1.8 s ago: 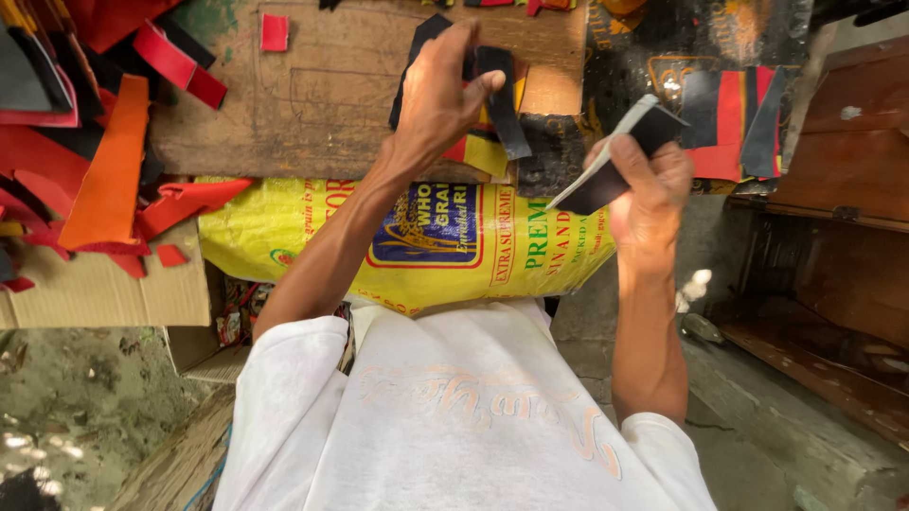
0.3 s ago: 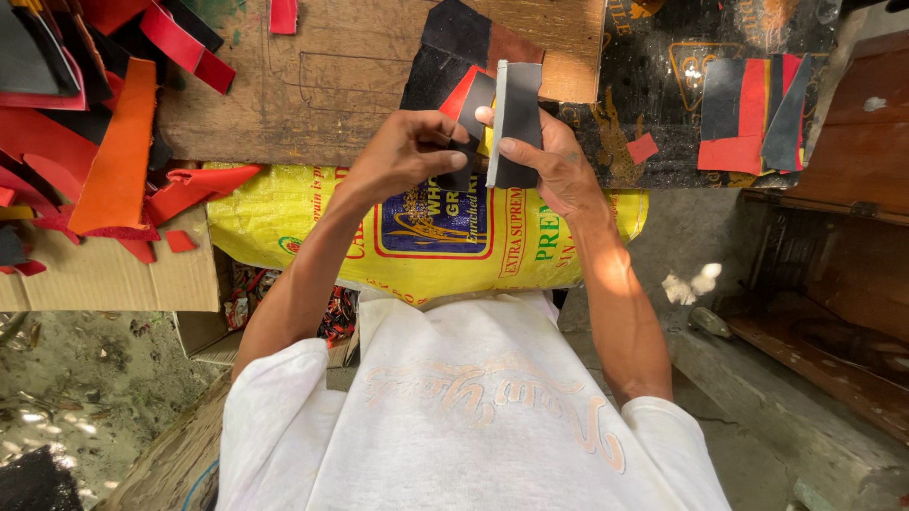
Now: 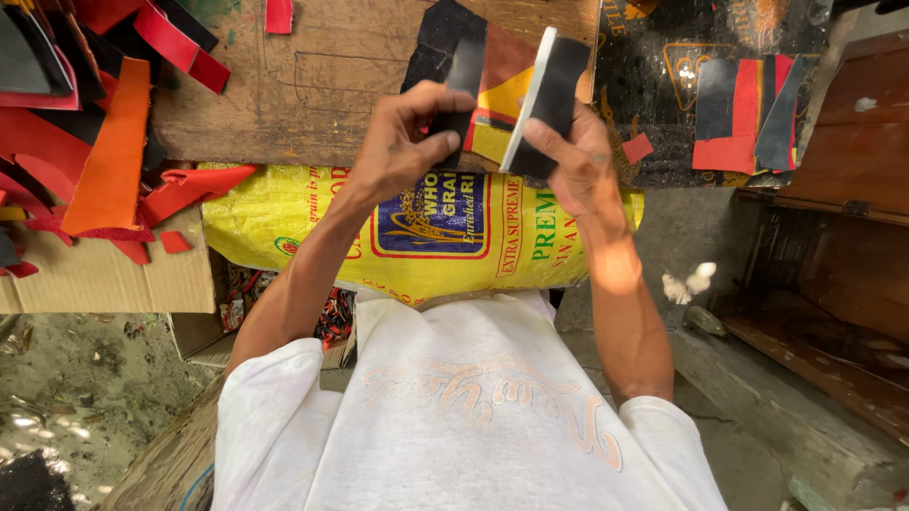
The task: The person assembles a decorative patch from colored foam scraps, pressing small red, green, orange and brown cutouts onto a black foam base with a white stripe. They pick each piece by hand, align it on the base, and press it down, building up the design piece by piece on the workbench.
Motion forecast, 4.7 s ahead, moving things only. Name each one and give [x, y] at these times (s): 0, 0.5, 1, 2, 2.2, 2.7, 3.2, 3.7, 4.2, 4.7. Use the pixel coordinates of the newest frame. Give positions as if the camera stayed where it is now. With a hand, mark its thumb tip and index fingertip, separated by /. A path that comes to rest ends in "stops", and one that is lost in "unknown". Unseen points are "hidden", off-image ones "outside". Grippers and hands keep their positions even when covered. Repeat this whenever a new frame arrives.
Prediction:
black foam piece with white stripe: [548, 104] [561, 81] [557, 82] [554, 82] [554, 83] [547, 84] [547, 85] [542, 86] [539, 88] [534, 105]
narrow black foam strip: [457, 99] [496, 86] [496, 90] [497, 92] [496, 91] [494, 90] [488, 90] [486, 92] stops
left hand: [458, 143]/[476, 108] [480, 145]/[512, 77] [485, 146]/[511, 74] [484, 147]/[509, 76] [484, 146]/[508, 76] [485, 143]/[507, 79] [486, 140]/[497, 76] [488, 143]/[494, 79] [490, 143]/[495, 80] [494, 147]/[497, 79]
right hand: [528, 123]/[525, 97] [517, 130]/[533, 77] [513, 134]/[531, 85] [512, 139]/[526, 79] [511, 135]/[526, 80] [514, 141]/[525, 78] [510, 141]/[528, 83] [508, 139]/[528, 92] [504, 143]/[525, 98] [507, 132]/[523, 94]

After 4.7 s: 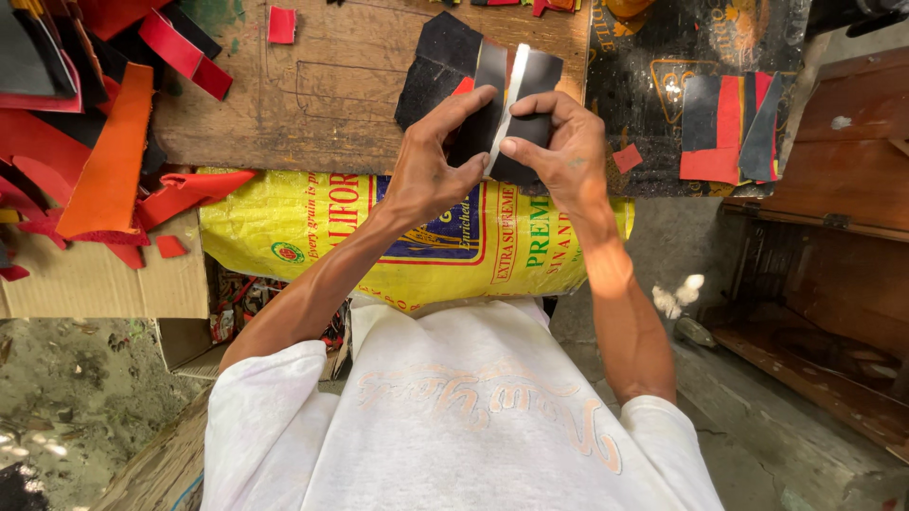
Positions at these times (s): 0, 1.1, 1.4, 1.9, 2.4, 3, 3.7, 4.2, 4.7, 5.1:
black foam piece with white stripe: [527, 116] [520, 128] [521, 129] [520, 135] [519, 138] [516, 143] [515, 147] stops
narrow black foam strip: [483, 109] [473, 119] [474, 119] [469, 127] [470, 130] [467, 135] [473, 136] [477, 141] stops
left hand: [488, 157]/[491, 91] [475, 153]/[475, 95] [477, 156]/[476, 98] [480, 151]/[482, 111] [479, 152]/[479, 111] [474, 148]/[475, 120] [474, 151]/[477, 125] [480, 153]/[483, 116] stops
right hand: [501, 142]/[517, 106] [493, 157]/[509, 114] [493, 158]/[508, 116] [494, 162]/[507, 124] [490, 162]/[503, 126] [489, 160]/[498, 131] [490, 164]/[502, 133] [497, 161]/[504, 127] stops

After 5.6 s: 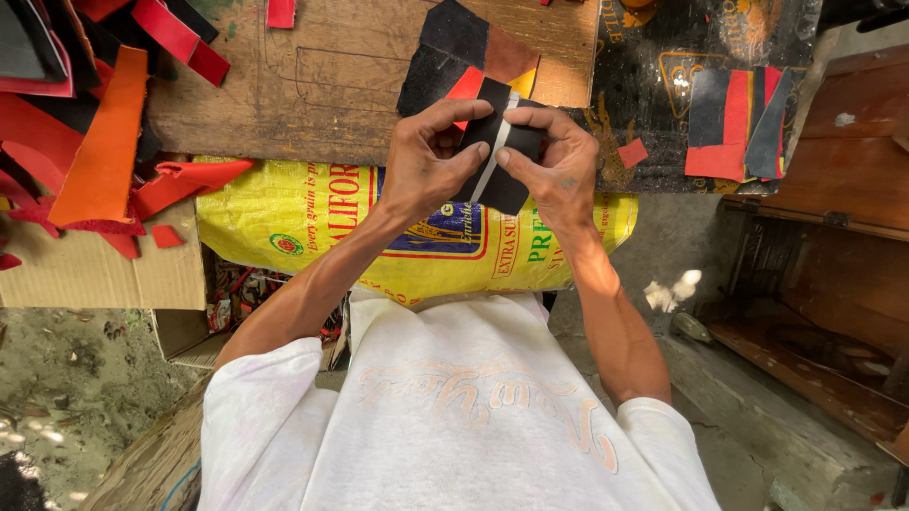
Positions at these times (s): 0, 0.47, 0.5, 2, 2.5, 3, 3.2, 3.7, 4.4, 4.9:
left hand: [482, 146]/[485, 108] [483, 140]/[483, 106] [483, 141]/[484, 107] [482, 129]/[481, 102] [481, 128]/[475, 91] [483, 120]/[481, 95] [482, 122]/[481, 97] [481, 132]/[481, 101] [492, 123]/[489, 93] [489, 126]/[489, 100]
right hand: [500, 154]/[511, 119] [502, 148]/[515, 118] [502, 148]/[514, 118] [505, 138]/[513, 114] [502, 145]/[518, 106] [509, 130]/[515, 114] [507, 129]/[513, 114] [511, 123]/[523, 91] [509, 129]/[530, 81] [509, 133]/[533, 85]

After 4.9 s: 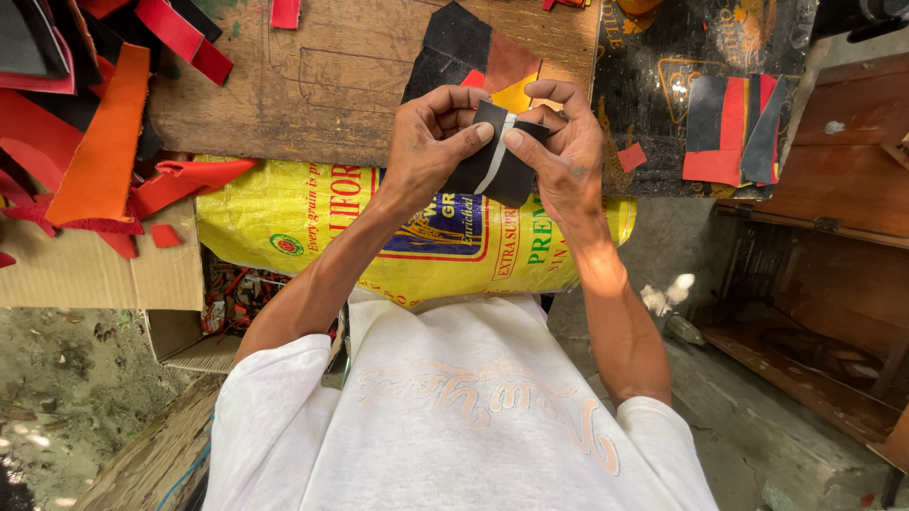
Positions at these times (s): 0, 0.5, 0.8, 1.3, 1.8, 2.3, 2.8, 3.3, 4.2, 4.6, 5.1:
black foam piece with white stripe: [513, 159] [509, 159] [508, 161] [509, 164] [515, 158] [525, 141] [644, 148] [605, 146] [505, 138] [504, 137] [561, 108]
narrow black foam strip: [480, 148] [475, 150] [476, 152] [479, 153] [476, 150] [490, 131] [612, 136] [569, 131] [466, 135] [465, 134] [513, 107]
multicolored foam patchwork panel: [472, 75] [472, 75] [472, 75] [472, 75] [472, 75] [472, 75] [474, 88] [463, 95] [402, 113] [402, 113] [402, 105]
left hand: [489, 129]/[489, 103] [486, 131]/[481, 105] [486, 133]/[483, 112] [489, 134]/[487, 116] [483, 134]/[476, 143] [489, 154]/[485, 147] [443, 78]/[423, 10] [422, 91]/[426, 66] [358, 203]/[355, 188] [402, 193]/[392, 165] [414, 157]/[405, 126]
right hand: [509, 136]/[533, 89] [505, 138]/[534, 94] [503, 139]/[529, 101] [505, 138]/[532, 93] [510, 125]/[506, 124] [525, 140]/[514, 126] [602, 170]/[618, 154] [563, 175]/[578, 150] [481, 165]/[479, 151] [479, 163]/[477, 149] [528, 160]/[541, 122]

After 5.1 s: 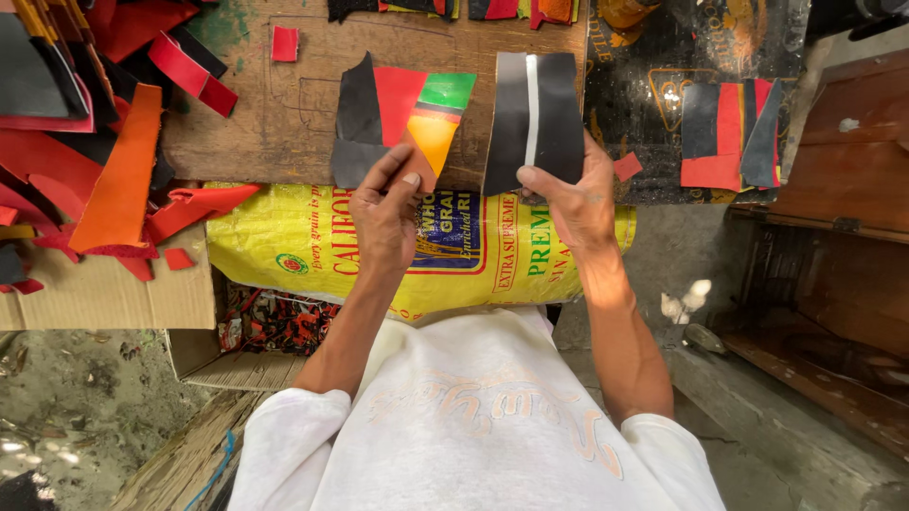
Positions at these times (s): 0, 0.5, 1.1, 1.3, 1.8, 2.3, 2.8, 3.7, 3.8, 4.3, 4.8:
black foam piece with white stripe: [555, 121] [501, 148] [617, 53] [609, 50] [602, 53] [601, 52] [599, 54] [594, 61] [596, 62] [596, 69] [589, 74]
narrow black foam strip: [508, 122] [457, 163] [560, 52] [553, 48] [549, 50] [547, 50] [545, 52] [542, 56] [543, 55] [542, 59] [538, 65]
multicolored foam patchwork panel: [402, 125] [390, 95] [389, 51] [420, 53] [430, 55] [431, 56] [432, 58] [432, 63] [431, 64] [431, 66] [423, 72]
left hand: [416, 173]/[408, 144] [444, 141]/[409, 103] [444, 111]/[421, 66] [471, 117]/[451, 68] [487, 127]/[458, 70] [492, 131]/[460, 74] [492, 131]/[461, 77] [489, 128]/[457, 82] [490, 126]/[456, 81] [488, 123]/[458, 90] [484, 126]/[461, 103]
right hand: [526, 173]/[537, 135] [490, 203]/[493, 162] [559, 115]/[565, 94] [544, 106]/[553, 81] [530, 114]/[548, 90] [529, 114]/[542, 97] [528, 115]/[544, 96] [517, 121]/[543, 88] [517, 121]/[541, 89] [515, 123]/[539, 97] [510, 125]/[534, 107]

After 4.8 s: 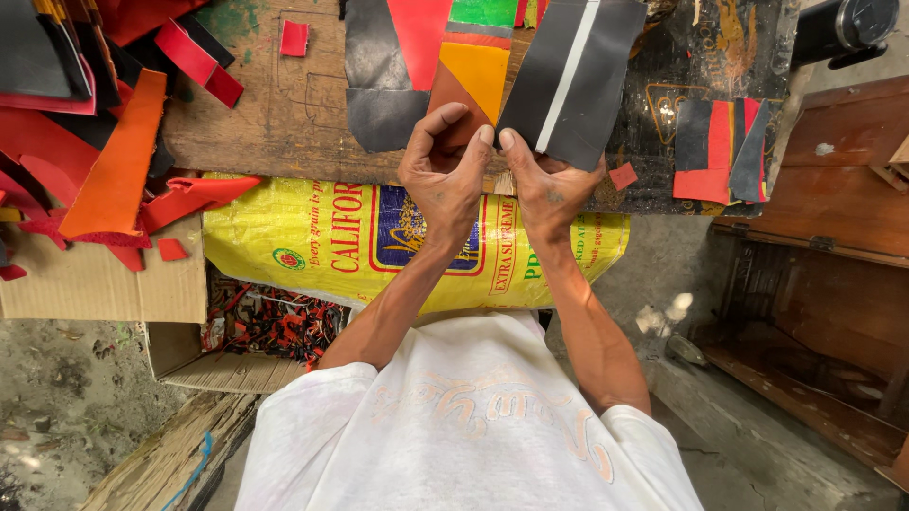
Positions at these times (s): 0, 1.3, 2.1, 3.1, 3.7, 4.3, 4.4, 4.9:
black foam piece with white stripe: [589, 85] [567, 95] [562, 103] [558, 107] [544, 119] [545, 115] [551, 118] [537, 127]
narrow black foam strip: [540, 74] [524, 76] [519, 87] [517, 90] [507, 100] [504, 111] [510, 112] [496, 125]
multicolored foam patchwork panel: [428, 75] [414, 65] [418, 76] [416, 79] [414, 91] [435, 110] [435, 112] [418, 132]
left hand: [484, 131]/[463, 108] [470, 129]/[449, 87] [468, 134]/[446, 98] [468, 134]/[449, 105] [466, 135]/[452, 116] [481, 116]/[521, 35] [479, 131]/[499, 80] [470, 143]/[467, 102]
right hand: [511, 131]/[535, 115] [514, 117]/[529, 89] [512, 122]/[527, 94] [507, 126]/[521, 102] [496, 129]/[509, 108] [500, 140]/[512, 109] [503, 142]/[515, 113] [491, 132]/[491, 102]

